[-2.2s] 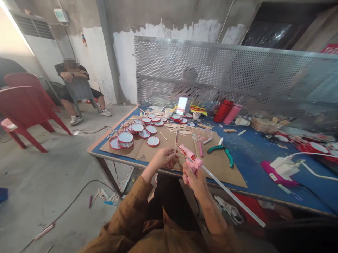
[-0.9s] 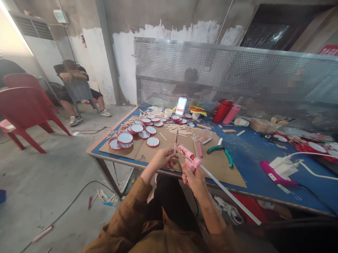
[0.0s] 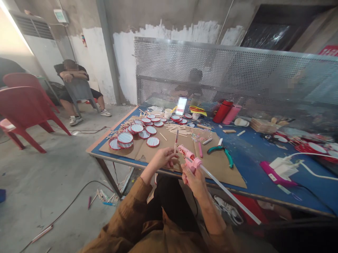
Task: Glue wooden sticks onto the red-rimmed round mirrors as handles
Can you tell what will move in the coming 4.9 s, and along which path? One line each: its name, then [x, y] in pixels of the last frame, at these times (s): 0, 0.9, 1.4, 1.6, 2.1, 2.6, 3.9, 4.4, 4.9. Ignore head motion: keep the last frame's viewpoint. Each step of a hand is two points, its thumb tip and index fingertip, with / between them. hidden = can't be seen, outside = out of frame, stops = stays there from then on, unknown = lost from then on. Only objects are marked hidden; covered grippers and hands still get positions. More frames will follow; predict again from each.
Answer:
right hand: [181, 164]/[185, 164] [180, 166]/[182, 165] [181, 166]/[182, 165] stops

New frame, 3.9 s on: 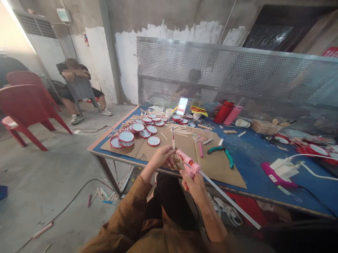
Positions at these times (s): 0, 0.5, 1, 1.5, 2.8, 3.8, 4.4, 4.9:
pink hot glue gun: [188, 164] [188, 164] [189, 163] [189, 161] [234, 158] hidden [247, 166] [247, 166]
wooden stick with red marking: [173, 139] [173, 139] [174, 139] [174, 140] [176, 141] [177, 141] [178, 143] [181, 144]
left hand: [177, 151]/[179, 150] [177, 150]/[177, 149] [177, 151]/[178, 151] [178, 152]/[179, 151] [176, 153]/[175, 152] [177, 153]/[175, 153] [178, 155]/[177, 157] [180, 154]/[178, 151]
right hand: [180, 170]/[181, 167] [180, 170]/[181, 166] [180, 168]/[183, 167] [180, 165]/[182, 165] [219, 160]/[225, 161] unknown

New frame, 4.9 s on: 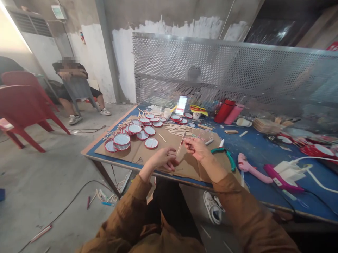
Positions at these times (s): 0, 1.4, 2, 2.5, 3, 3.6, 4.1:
red-rimmed round mirror: [151, 143] [151, 143] [148, 145] [191, 154] [188, 163] [186, 160] [186, 159]
left hand: [179, 157]/[177, 154] [175, 166]/[165, 173] [174, 161]/[166, 169] [183, 166]/[177, 150] [188, 172]/[184, 156] [184, 168]/[182, 156] [183, 167]/[182, 155]
right hand: [182, 140]/[186, 141] [155, 148]/[160, 142] [147, 150]/[150, 136] [189, 160]/[195, 142] [188, 171]/[191, 149] [186, 168]/[190, 148] [185, 168]/[190, 148]

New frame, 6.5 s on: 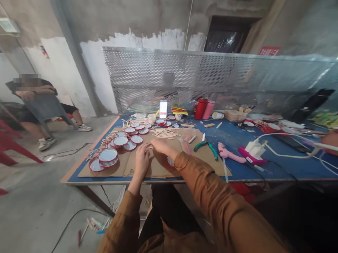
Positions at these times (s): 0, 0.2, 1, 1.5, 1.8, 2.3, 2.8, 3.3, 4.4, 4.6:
plain wooden stick: [150, 146] [154, 150] [154, 146] [154, 147] [144, 143] [151, 145] [153, 147] [157, 150] [162, 152] [160, 154]
teal-handled cutting pliers: [205, 145] [205, 145] [205, 143] [197, 142] [161, 145] [160, 151] [175, 152] [171, 168] [171, 169] [169, 170]
left hand: [147, 151]/[150, 144] [150, 152]/[153, 145] [152, 151]/[153, 153] [154, 151]/[153, 153] [147, 147]/[147, 150] [152, 149]/[151, 152] [153, 150]/[152, 154] [154, 152]/[156, 157] [153, 153]/[156, 158] [159, 157]/[156, 161]
right hand: [154, 147]/[153, 146] [160, 149]/[158, 149] [210, 149]/[212, 150] [203, 143]/[210, 145] [167, 153]/[170, 150] [155, 161]/[157, 162] [169, 160]/[169, 159] [169, 182]/[170, 181] [167, 178]/[167, 172] [166, 180]/[165, 175]

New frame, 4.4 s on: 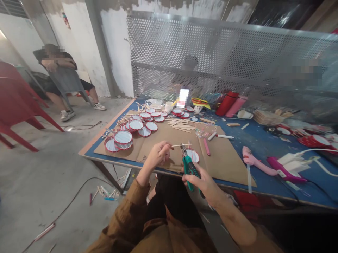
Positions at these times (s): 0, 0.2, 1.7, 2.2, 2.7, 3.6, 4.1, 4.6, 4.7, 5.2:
plain wooden stick: [182, 145] [178, 147] [178, 148] [179, 149] [179, 149] [180, 150] [175, 149] [169, 145] [169, 144] [166, 142]
teal-handled cutting pliers: [188, 164] [185, 166] [185, 167] [186, 167] [186, 168] [190, 169] [185, 168] [179, 166] [179, 165] [190, 135]
left hand: [171, 144]/[172, 150] [177, 150]/[172, 153] [174, 147]/[170, 157] [174, 147]/[170, 157] [175, 149]/[169, 159] [175, 149]/[170, 161] [172, 145]/[171, 155] [165, 141]/[166, 152] [165, 142]/[166, 153] [165, 142]/[169, 145]
right hand: [184, 175]/[182, 167] [182, 176]/[180, 170] [182, 171]/[179, 170] [185, 170]/[181, 169] [185, 171]/[181, 170] [190, 171]/[185, 171] [186, 169]/[180, 168] [183, 166]/[172, 163] [184, 165]/[170, 162] [191, 143]/[189, 142]

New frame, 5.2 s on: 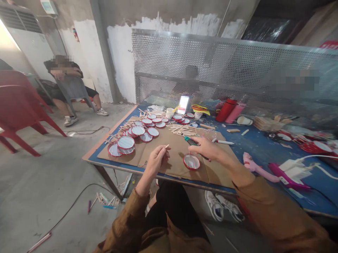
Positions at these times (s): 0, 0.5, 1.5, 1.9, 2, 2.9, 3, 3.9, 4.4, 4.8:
pink hot glue gun: [256, 168] [256, 168] [256, 168] [256, 168] [256, 168] [261, 167] [260, 167] [234, 183] [206, 170] [200, 169]
plain wooden stick: [167, 147] [168, 147] [173, 148] [174, 146] [178, 149] [181, 148] [181, 149] [183, 152] stops
teal-handled cutting pliers: [190, 141] [187, 136] [228, 156] [221, 151] [221, 152] [225, 153] stops
left hand: [166, 148]/[170, 150] [169, 148]/[170, 150] [172, 150]/[172, 154] [172, 149]/[174, 151] [175, 151]/[175, 153] [178, 151]/[177, 155] [178, 151]/[177, 155] [179, 154]/[178, 157] stops
right hand: [191, 149]/[190, 147] [190, 144]/[190, 135] [229, 162]/[234, 157] [219, 152]/[225, 150] [225, 153]/[226, 154] [266, 173]/[262, 173] [265, 172]/[262, 171] [227, 184]/[217, 183] [198, 176]/[196, 173] [193, 178]/[192, 174]

